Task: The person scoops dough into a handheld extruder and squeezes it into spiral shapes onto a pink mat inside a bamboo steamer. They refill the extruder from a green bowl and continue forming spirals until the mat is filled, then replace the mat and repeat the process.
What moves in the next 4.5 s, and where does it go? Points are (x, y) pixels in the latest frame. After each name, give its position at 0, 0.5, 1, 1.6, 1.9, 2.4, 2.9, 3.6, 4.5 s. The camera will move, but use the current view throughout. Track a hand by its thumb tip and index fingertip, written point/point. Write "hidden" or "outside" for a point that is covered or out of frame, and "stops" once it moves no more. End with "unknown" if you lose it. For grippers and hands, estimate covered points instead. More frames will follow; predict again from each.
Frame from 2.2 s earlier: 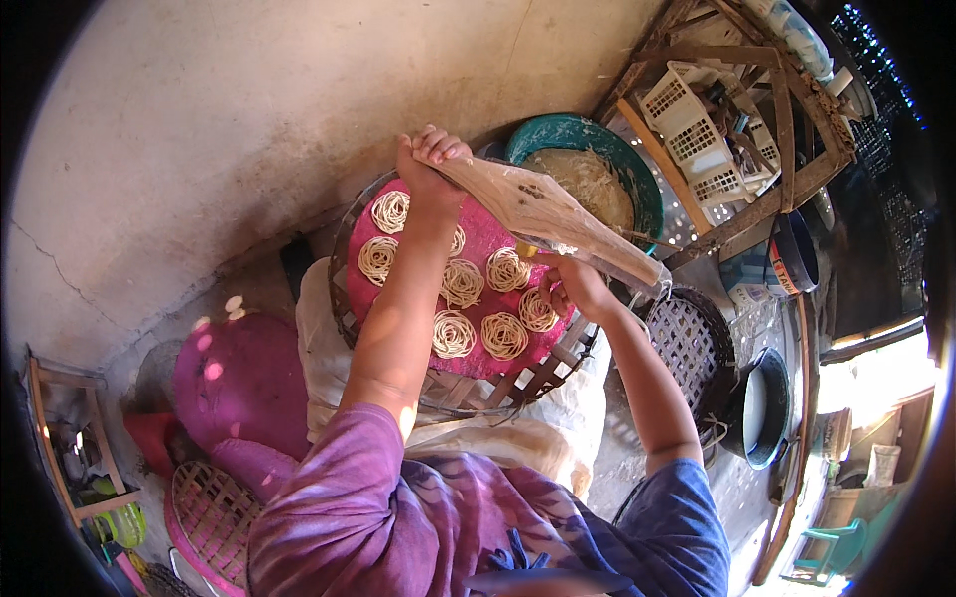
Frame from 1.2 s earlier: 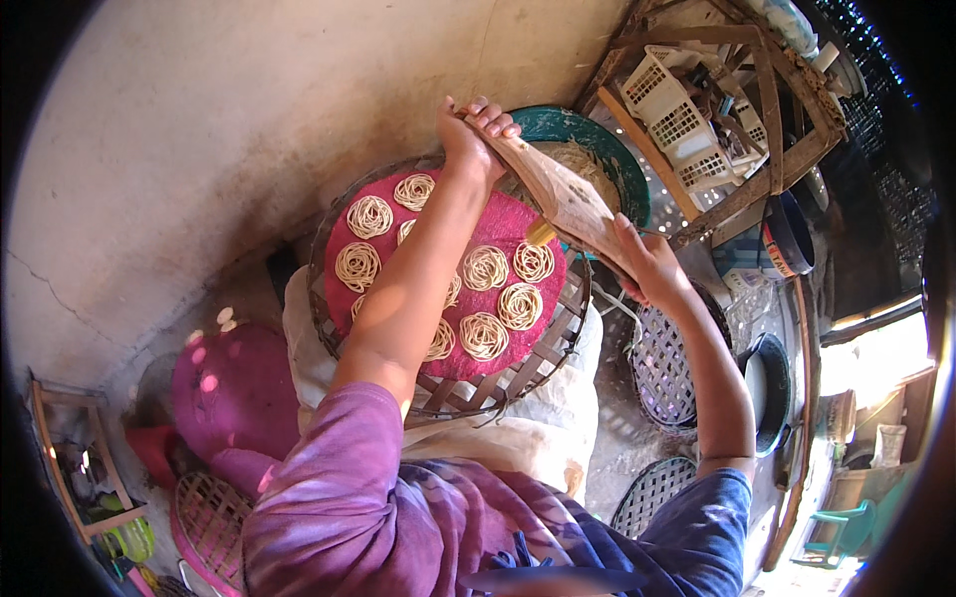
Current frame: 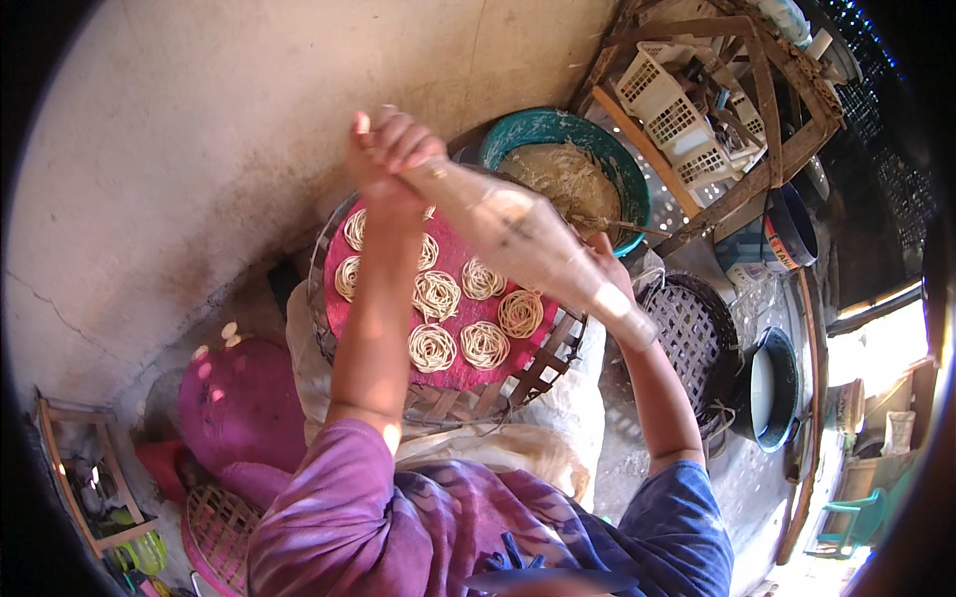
light wooden extruder plunger: (515, 231) (337, 448) (333, 462) (337, 463) (335, 465) (329, 470) (365, 398) (477, 336) (365, 109)
dark-handled extruder body with brass barrel: (463, 322) (329, 399) (323, 417) (324, 418) (320, 418) (311, 429) (368, 437) (494, 355) (287, 54)
round woven bamboo steamer tray: (448, 296) (448, 296) (448, 296) (448, 296) (448, 294) (442, 271) stops
round pink mat: (442, 287) (442, 287) (442, 287) (442, 287) (444, 282) (440, 258) stops
dough-covered scooping spoon: (620, 225) (620, 225) (620, 225) (620, 225) (620, 225) (620, 225) (620, 225) (620, 225) (597, 228)
left hand: (356, 112)/(363, 145) (143, 299)/(207, 418) (164, 338)/(219, 435) (169, 341)/(221, 434) (170, 342)/(221, 436) (175, 348)/(222, 436) (320, 425)/(335, 380) (483, 377)/(489, 365) (332, 73)/(313, 41)
right hand: (569, 265)/(566, 243) (555, 279)/(558, 272) (557, 292)/(557, 278) (556, 281)/(557, 270) (579, 261)/(577, 255) (533, 361)/(523, 363) (426, 434)/(416, 404) (442, 394)/(375, 277) (613, 223)/(621, 218)

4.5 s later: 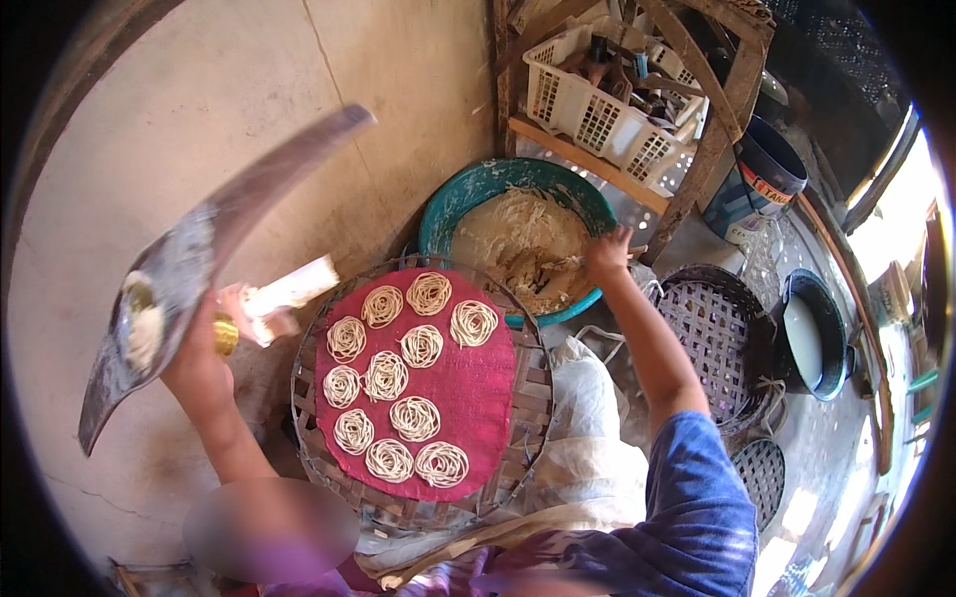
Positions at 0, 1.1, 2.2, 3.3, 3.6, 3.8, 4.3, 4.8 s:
light wooden extruder plunger: (254, 310) (219, 370) (250, 451) (184, 415) (247, 461) (425, 497) (552, 459) (574, 399)
dark-handled extruder body with brass barrel: (164, 298) (313, 349) (305, 330) (267, 345) (101, 394) (233, 397) (421, 484) (473, 490)
dough-covered scooping spoon: (572, 266) (572, 256) (362, 310) (504, 290) (552, 262) (578, 247) stops
left hand: (208, 296)/(180, 269) (317, 342)/(289, 325) (332, 325)/(309, 305) (284, 337)/(264, 320) (153, 395)/(141, 382) (248, 414)/(251, 397) (479, 503)/(479, 459) (486, 523)/(509, 445)
right hand: (584, 257)/(591, 246) (619, 260)/(615, 261) (450, 430)/(406, 393) (576, 335)/(536, 298) (548, 287)/(541, 227) (495, 414)/(410, 476) (561, 543)/(563, 406) (634, 460)/(567, 489)

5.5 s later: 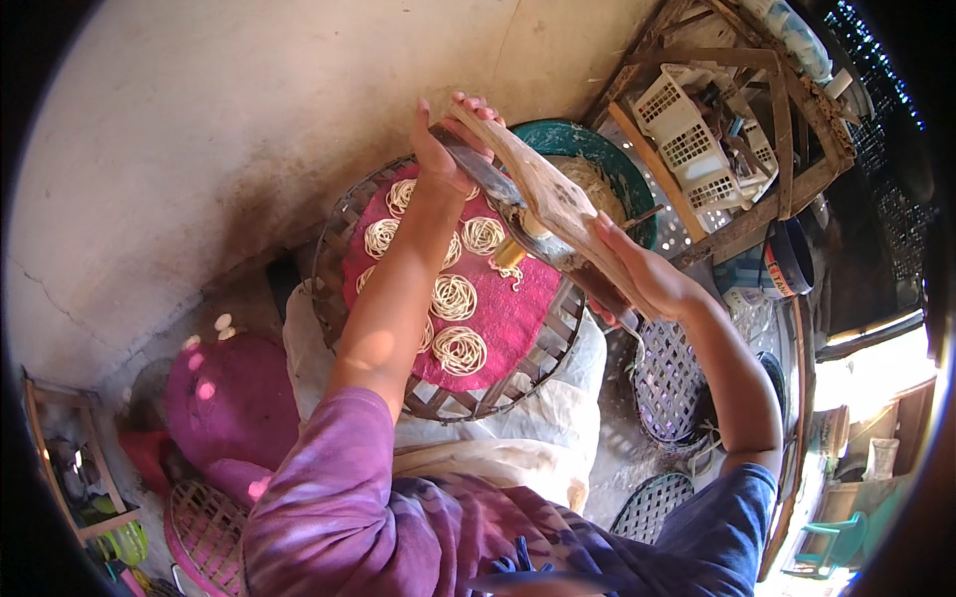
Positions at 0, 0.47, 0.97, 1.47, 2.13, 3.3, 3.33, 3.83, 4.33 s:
light wooden extruder plunger: (556, 201) (568, 218) (564, 211) (534, 182) (516, 219) (509, 248) (516, 244) (556, 269) (569, 284)
dark-handled extruder body with brass barrel: (526, 236) (538, 251) (549, 254) (515, 225) (453, 218) (445, 245) (459, 255) (524, 295) (541, 319)
left hand: (422, 105)/(457, 107) (438, 100)/(469, 111) (431, 121)/(450, 124) (370, 88)/(384, 96) (302, 70)/(317, 90) (307, 76)/(346, 104) (313, 75)/(359, 102) (417, 144)/(449, 160) (427, 155)/(459, 176)
right hand: (604, 221)/(585, 284) (618, 242)/(599, 297) (591, 248)/(544, 266) (531, 268)/(509, 248) (534, 274)/(541, 232) (580, 263)/(540, 244) (615, 253)/(542, 255) (605, 287)/(588, 349) (621, 310)/(618, 373)

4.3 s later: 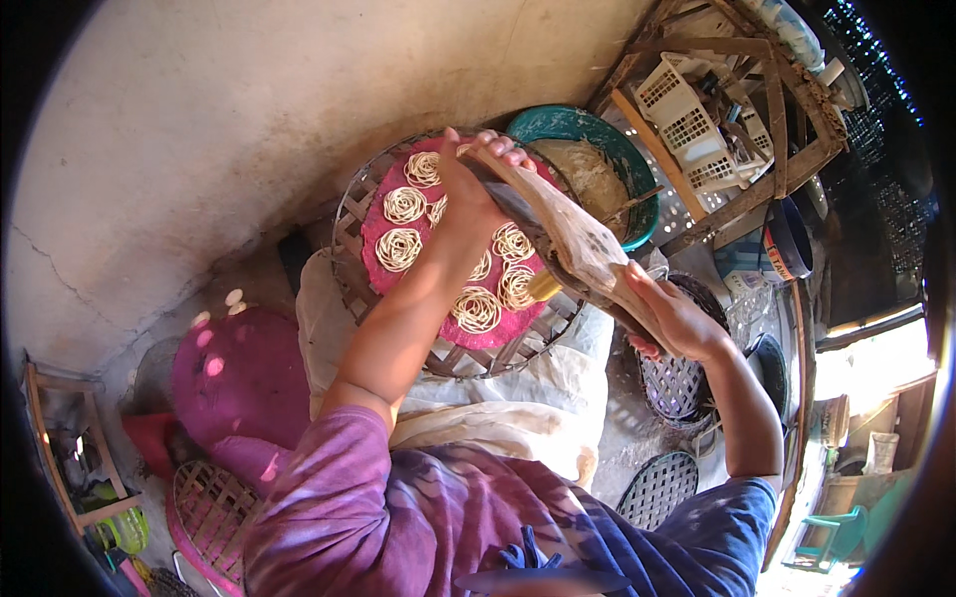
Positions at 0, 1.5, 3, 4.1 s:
light wooden extruder plunger: (580, 242) (241, 309) (295, 446) (326, 436)
dark-handled extruder body with brass barrel: (554, 275) (214, 343) (269, 404) (289, 394)
left hand: (445, 126)/(477, 143) (82, 351)/(154, 336) (50, 362)/(144, 480) (71, 343)/(157, 452)
right hand: (628, 265)/(627, 329) (528, 263)/(526, 255) (550, 294)/(530, 285) (544, 297)/(526, 282)

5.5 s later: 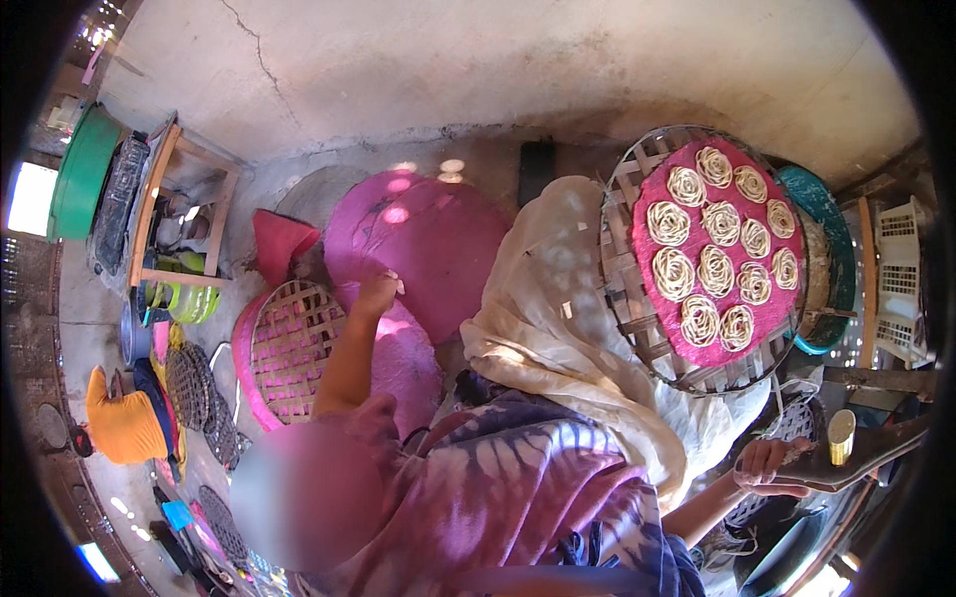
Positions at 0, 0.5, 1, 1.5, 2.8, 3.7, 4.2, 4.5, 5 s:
light wooden extruder plunger: (866, 466) (865, 454) (867, 438) (860, 458) (856, 455) (823, 431) (819, 427) (814, 428) (803, 430)
dark-handled extruder body with brass barrel: (854, 451) (855, 433) (855, 416) (851, 430) (846, 435) (812, 416) (809, 412) (805, 411) (796, 415)
round pink mat: hidden hidden hidden hidden (427, 219) (406, 229) (394, 195) (393, 191) (639, 98)
stack of purple-pink mats: (400, 351) (400, 254) (413, 243) (392, 195) (420, 222) stops
left hand: (394, 295)/(400, 290) (388, 180)/(387, 167) (448, 330)/(455, 302) (341, 186)/(349, 181) (406, 219)/(399, 215) (452, 271)/(453, 265) (358, 187)/(361, 180) (330, 127)/(352, 110) unknown
right hand: (802, 494)/(805, 438) (805, 486)/(808, 425) (804, 474)/(802, 416) (801, 482)/(801, 425) (794, 480)/(794, 425) (774, 459)/(772, 411) (772, 453)/(770, 408) (767, 451)/(765, 409) (761, 450)/(760, 412)

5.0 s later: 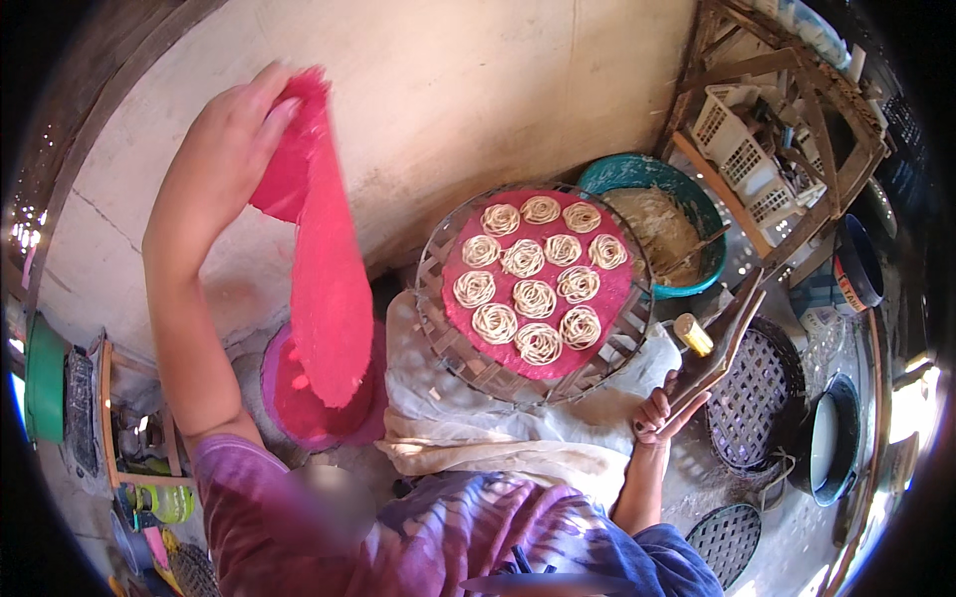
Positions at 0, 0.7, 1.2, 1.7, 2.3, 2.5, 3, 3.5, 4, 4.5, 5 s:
light wooden extruder plunger: (732, 351) (728, 353) (724, 350) (722, 351) (637, 289) (524, 238) (467, 228) (474, 241) (506, 236) (513, 224) (541, 218)
dark-handled extruder body with brass barrel: (714, 346) (710, 346) (707, 344) (706, 343) (594, 320) (504, 272) (459, 259) (467, 273) (489, 262) (495, 248) (517, 237)
round pink mat: (321, 246) (561, 188) (537, 265) (541, 279) (536, 285) stops
left hand: (285, 115)/(298, 79) (455, 115)/(465, 121) (443, 270)/(434, 253) (467, 317)/(471, 313) (436, 158)/(498, 142) (385, 127)/(431, 143) (367, 180)/(385, 186) (373, 181)/(386, 192) (455, 215)/(480, 231) (479, 237)/(485, 248) (468, 302)/(462, 259)
right hand: (707, 396)/(673, 371) (703, 396)/(675, 372) (703, 394)/(670, 371) (702, 392)/(671, 369) (668, 365)/(618, 373) (591, 273)/(574, 324) (502, 234)/(529, 285) (514, 241)/(546, 295) (547, 249)/(557, 294) (553, 244)/(558, 279) (578, 250)/(571, 277)

